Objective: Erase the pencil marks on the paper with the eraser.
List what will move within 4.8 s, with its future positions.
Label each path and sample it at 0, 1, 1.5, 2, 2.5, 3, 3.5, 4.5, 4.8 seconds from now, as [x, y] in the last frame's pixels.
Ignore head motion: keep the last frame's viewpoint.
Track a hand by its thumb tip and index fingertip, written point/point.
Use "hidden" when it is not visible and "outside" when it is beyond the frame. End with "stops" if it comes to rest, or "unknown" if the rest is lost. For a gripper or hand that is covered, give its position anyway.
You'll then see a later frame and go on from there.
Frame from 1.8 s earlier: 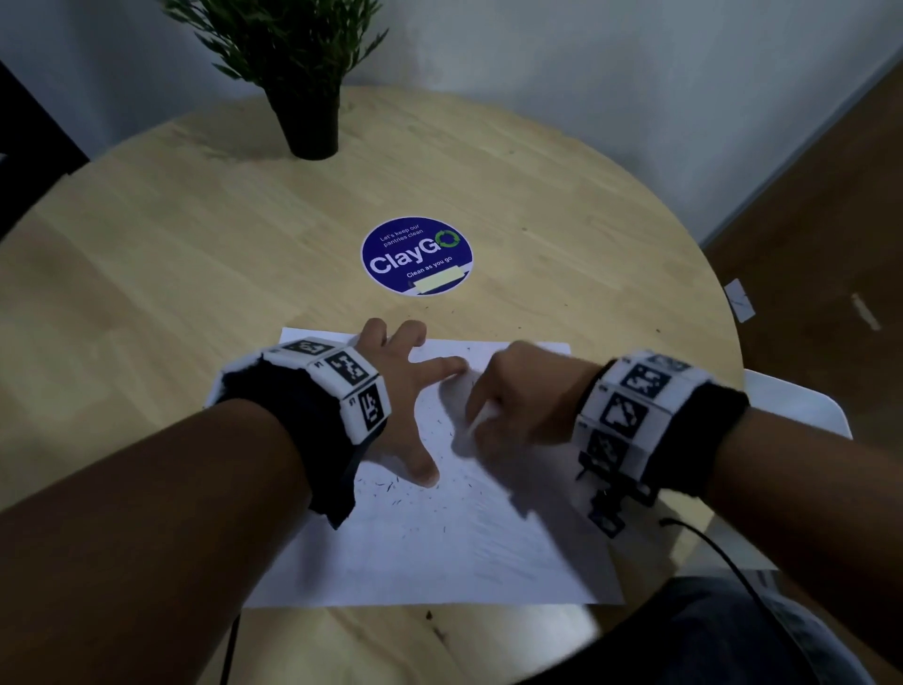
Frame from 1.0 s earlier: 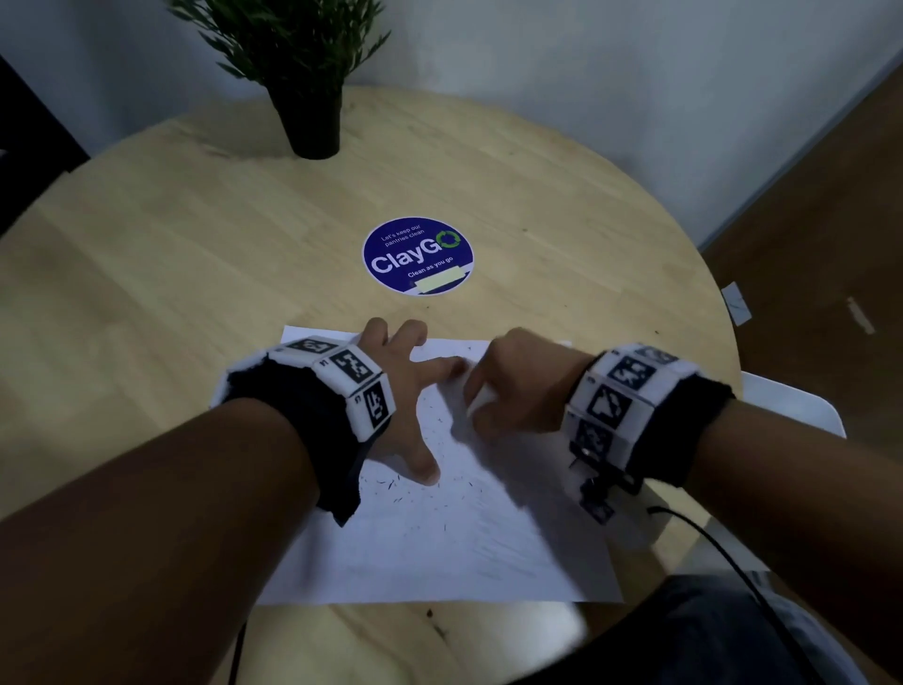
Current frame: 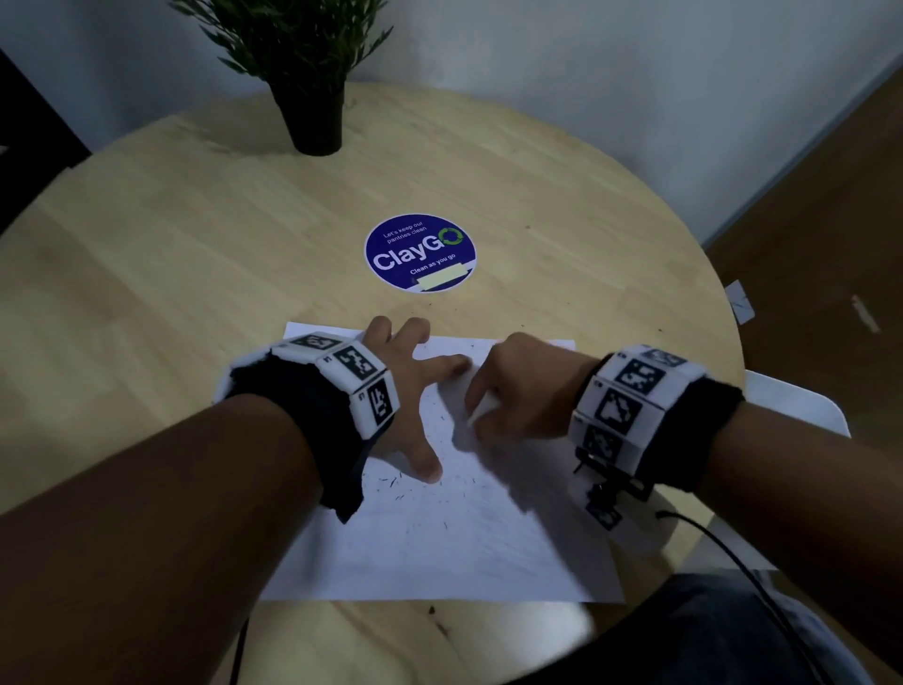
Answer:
small white eraser: [484, 407] [485, 411] [485, 485] [478, 414] [465, 393] [477, 467] [493, 443] [482, 488] [491, 460]
right hand: [467, 432]/[457, 421] [469, 435]/[459, 426] [472, 505]/[463, 504] [458, 437]/[449, 427] [445, 414]/[449, 403] [461, 486]/[447, 481] [475, 467]/[466, 462] [463, 511]/[452, 510] [474, 478]/[464, 467]

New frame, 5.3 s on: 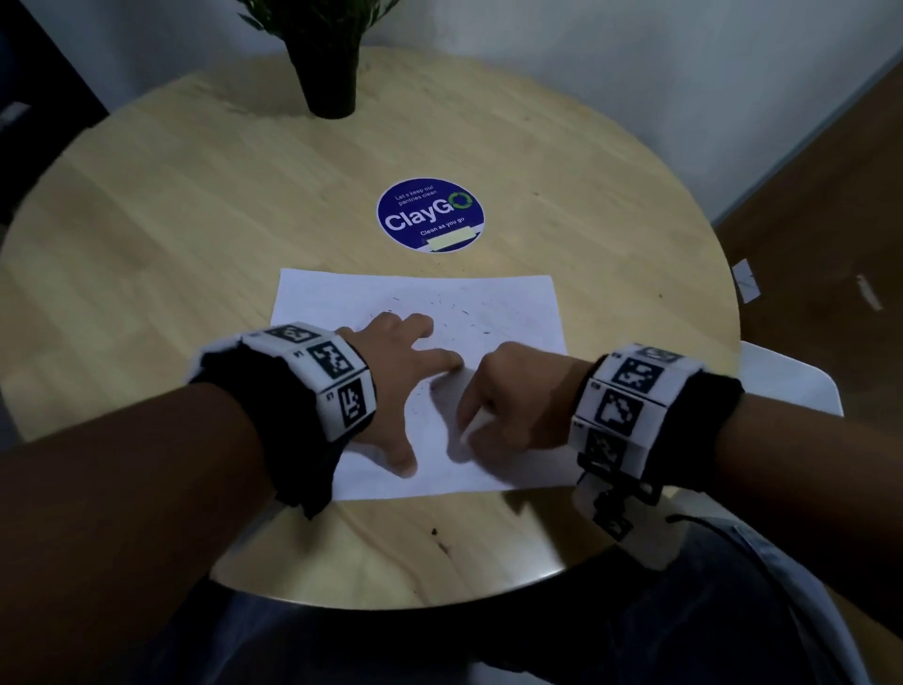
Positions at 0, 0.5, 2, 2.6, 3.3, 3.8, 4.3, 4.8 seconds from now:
small white eraser: [476, 425] [488, 387] [498, 404] [501, 428] [469, 446] [474, 388] [441, 429] [490, 331]
left hand: [412, 465]/[460, 352] [412, 468]/[468, 365] [412, 468]/[470, 363] [415, 463]/[478, 357] [415, 467]/[476, 362] [413, 468]/[461, 332] [416, 467]/[446, 329] [417, 465]/[443, 327]
right hand: [454, 444]/[445, 442] [471, 409]/[456, 399] [477, 428]/[473, 418] [488, 447]/[473, 439] [451, 461]/[436, 466] [460, 400]/[452, 400] [423, 445]/[414, 446] [476, 342]/[482, 344]

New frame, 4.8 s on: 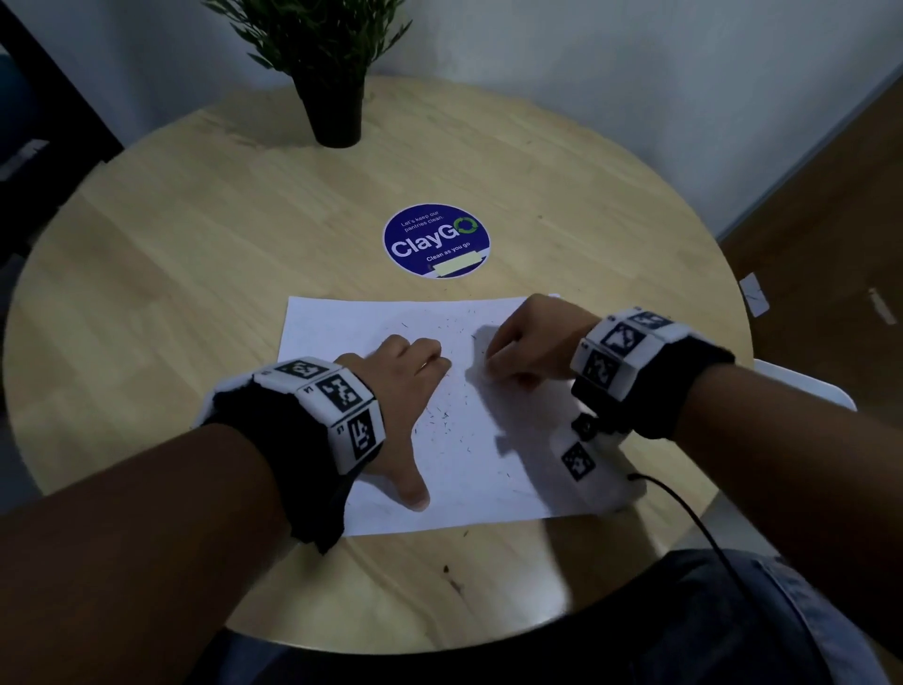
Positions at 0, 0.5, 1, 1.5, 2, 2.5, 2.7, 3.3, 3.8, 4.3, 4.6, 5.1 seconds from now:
small white eraser: [498, 357] [508, 367] [511, 319] [500, 341] [492, 347] [501, 339] [498, 320] [515, 322] [505, 327] [459, 388] [447, 395] [517, 316]
left hand: [427, 498]/[450, 355] [435, 444]/[445, 337] [428, 449]/[440, 348] [429, 450]/[473, 328] [430, 450]/[468, 324] [430, 450]/[472, 319] [431, 449]/[470, 319] [427, 450]/[477, 317] [434, 449]/[478, 314] [425, 455]/[476, 326] [427, 451]/[480, 321] [421, 452]/[480, 310]
right hand: [484, 369]/[490, 371] [510, 375]/[494, 367] [494, 323]/[500, 325] [491, 345]/[475, 336] [481, 350]/[468, 354] [488, 341]/[482, 348] [491, 317]/[498, 328] [501, 328]/[497, 324] [490, 332]/[496, 337] [440, 395]/[449, 398] [432, 393]/[434, 394] [516, 319]/[524, 330]

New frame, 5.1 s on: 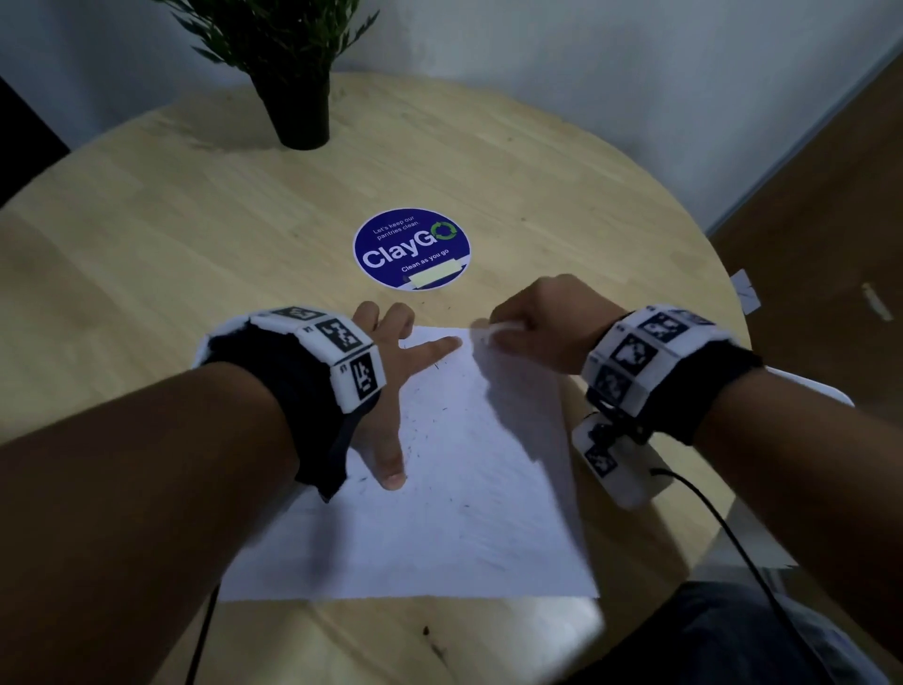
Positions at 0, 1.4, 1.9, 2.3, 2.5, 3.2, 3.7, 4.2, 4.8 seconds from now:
small white eraser: [501, 331] [467, 381] [481, 362] [468, 381] [457, 372] [490, 347] [479, 395] [474, 390] [469, 408]
left hand: [397, 489]/[460, 325] [412, 442]/[448, 327] [415, 446]/[448, 327] [418, 438]/[450, 322] [418, 438]/[452, 327] [422, 437]/[453, 319] stops
right hand: [500, 333]/[509, 345] [468, 382]/[494, 386] [474, 370]/[504, 374] [462, 384]/[479, 391] [448, 368]/[461, 370] [482, 354]/[514, 361] [479, 403]/[506, 403] [468, 390]/[486, 400] [463, 406]/[476, 416]

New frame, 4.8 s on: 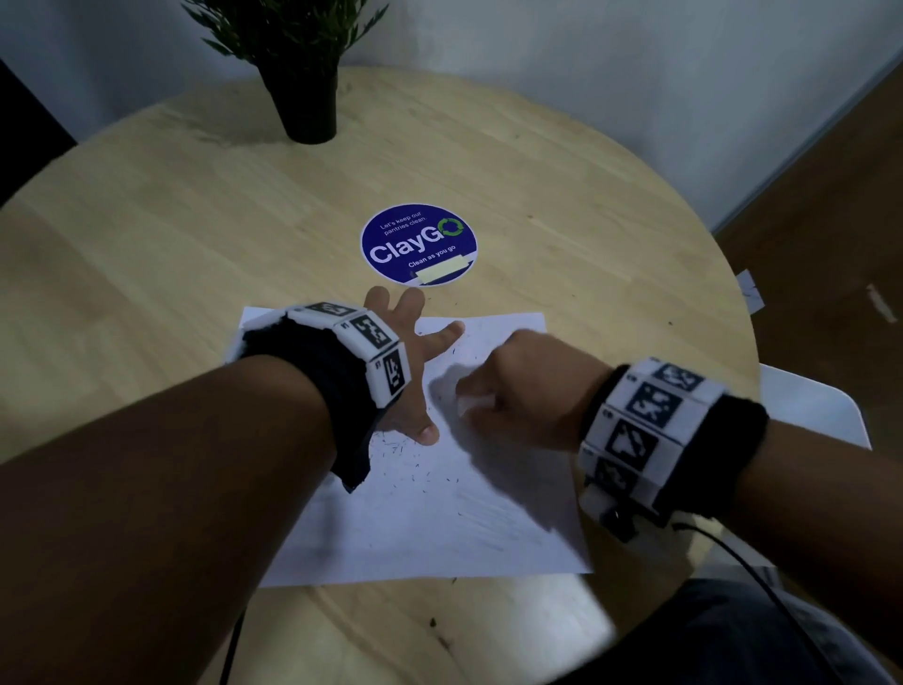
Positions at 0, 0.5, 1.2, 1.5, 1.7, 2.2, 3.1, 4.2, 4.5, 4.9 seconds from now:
small white eraser: [476, 404] [491, 365] [471, 423] [476, 424] [489, 374] [480, 431] [507, 397] [485, 450] [494, 382] [490, 385]
left hand: [430, 428]/[457, 315] [430, 430]/[457, 316] [432, 431]/[456, 315] [431, 428]/[457, 314] [431, 428]/[457, 315] [437, 429]/[456, 312] [442, 468]/[464, 345] stops
right hand: [470, 402]/[482, 412] [476, 374]/[485, 375] [459, 422]/[466, 413] [460, 426]/[464, 411] [470, 386]/[471, 370] [468, 438]/[472, 432] [501, 410]/[516, 410] [470, 454]/[464, 445] [492, 388]/[491, 399] [483, 394]/[480, 402]

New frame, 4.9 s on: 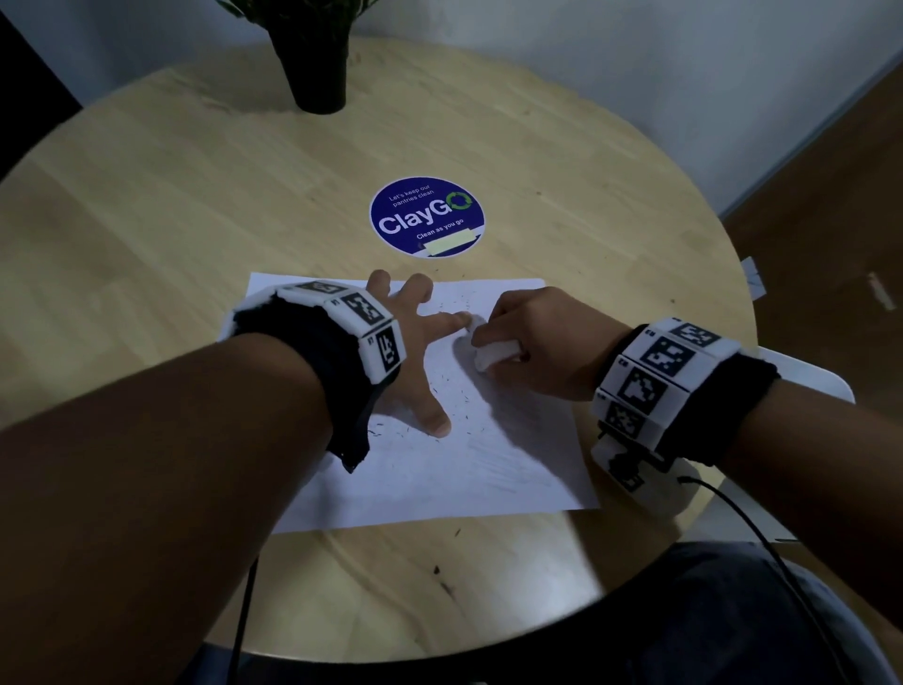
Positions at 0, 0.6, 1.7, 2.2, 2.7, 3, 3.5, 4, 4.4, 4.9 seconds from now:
small white eraser: [495, 353] [472, 414] [490, 396] [496, 365] [479, 399] [489, 419] [504, 383] [501, 382] [507, 360] [491, 401]
white paper sheet with pencil marks: [405, 393] [405, 393] [405, 393] [405, 393] [405, 393] [405, 393] [405, 393] [403, 382] [399, 371] [402, 372]
left hand: [446, 426]/[469, 309] [444, 424]/[466, 305] [444, 422]/[466, 306] [446, 424]/[467, 304] [447, 425]/[468, 312] [450, 428]/[468, 305] [446, 426]/[467, 307] [447, 413]/[462, 317] [433, 465]/[451, 341] [426, 480]/[456, 345]
right hand: [489, 361]/[485, 370] [473, 427]/[459, 441] [465, 425]/[477, 419] [483, 397]/[481, 387] [467, 434]/[465, 424] [479, 446]/[473, 444] [481, 421]/[484, 411] [486, 403]/[482, 385] [497, 366]/[488, 356] [487, 410]/[458, 407]

